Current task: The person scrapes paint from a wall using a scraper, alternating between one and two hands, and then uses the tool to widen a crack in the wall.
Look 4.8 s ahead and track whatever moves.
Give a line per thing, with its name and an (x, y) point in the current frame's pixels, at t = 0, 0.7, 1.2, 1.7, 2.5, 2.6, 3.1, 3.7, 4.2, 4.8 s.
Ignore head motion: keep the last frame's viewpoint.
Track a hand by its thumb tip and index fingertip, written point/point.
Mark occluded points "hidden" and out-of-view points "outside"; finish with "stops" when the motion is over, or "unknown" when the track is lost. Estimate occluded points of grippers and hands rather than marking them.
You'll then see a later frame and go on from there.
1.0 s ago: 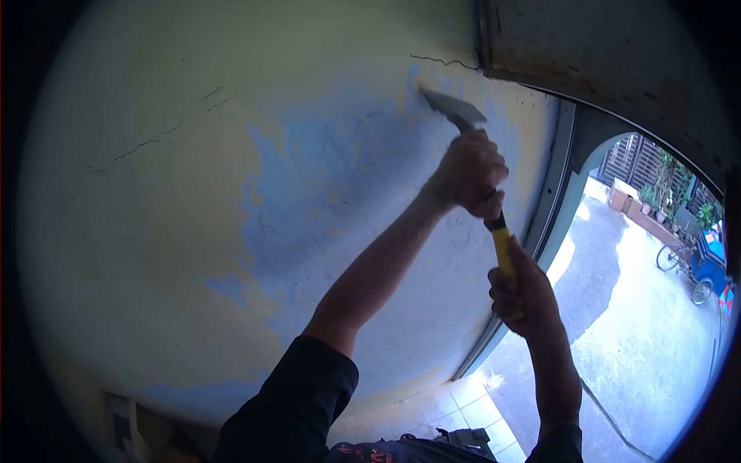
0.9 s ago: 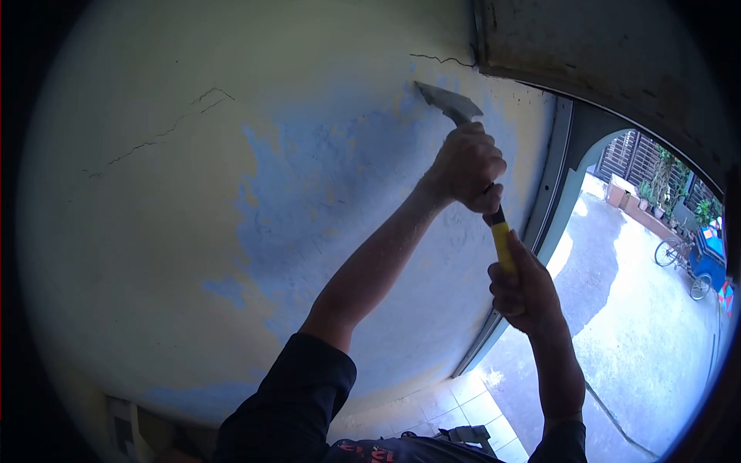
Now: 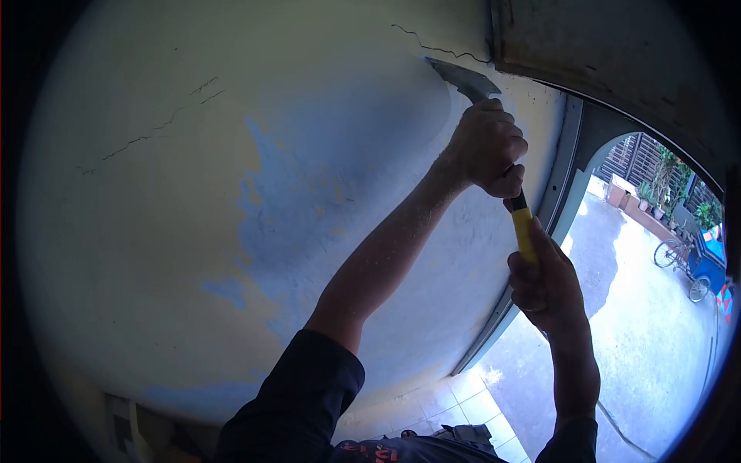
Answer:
metal paint scraper with yellow and black handle: (515, 201) (513, 209) (501, 245) (494, 242) (502, 210) (503, 220) (502, 195) (500, 223) (503, 191) (501, 204)
left hand: (526, 178)/(498, 163) (525, 181)/(497, 164) (512, 219)/(489, 202) (505, 213)/(478, 195) (507, 183)/(485, 168) (507, 185)/(489, 173) (503, 166)/(488, 150) (505, 190)/(485, 175) (506, 164)/(485, 150) (502, 165)/(485, 149)
right hand: (540, 225)/(513, 229) (538, 229)/(510, 233) (524, 262)/(503, 271) (514, 260)/(490, 255) (525, 228)/(506, 242) (525, 240)/(505, 253) (526, 215)/(503, 228) (521, 241)/(498, 243) (531, 210)/(500, 212) (523, 222)/(496, 225)

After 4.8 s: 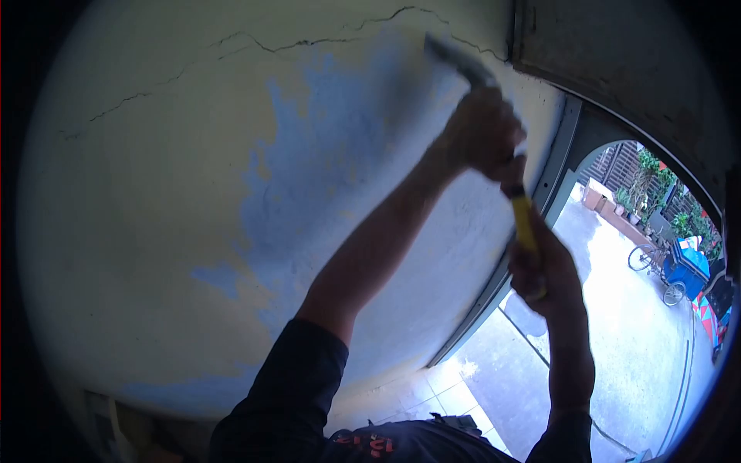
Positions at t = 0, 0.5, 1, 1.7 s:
metal paint scraper with yellow and black handle: (516, 193) (496, 236) (508, 195) (512, 203)
left hand: (518, 158)/(501, 141) (502, 205)/(482, 186) (515, 160)/(491, 145) (517, 170)/(498, 158)
right hand: (540, 211)/(512, 214) (518, 250)/(497, 258) (531, 217)/(507, 226) (539, 218)/(512, 224)

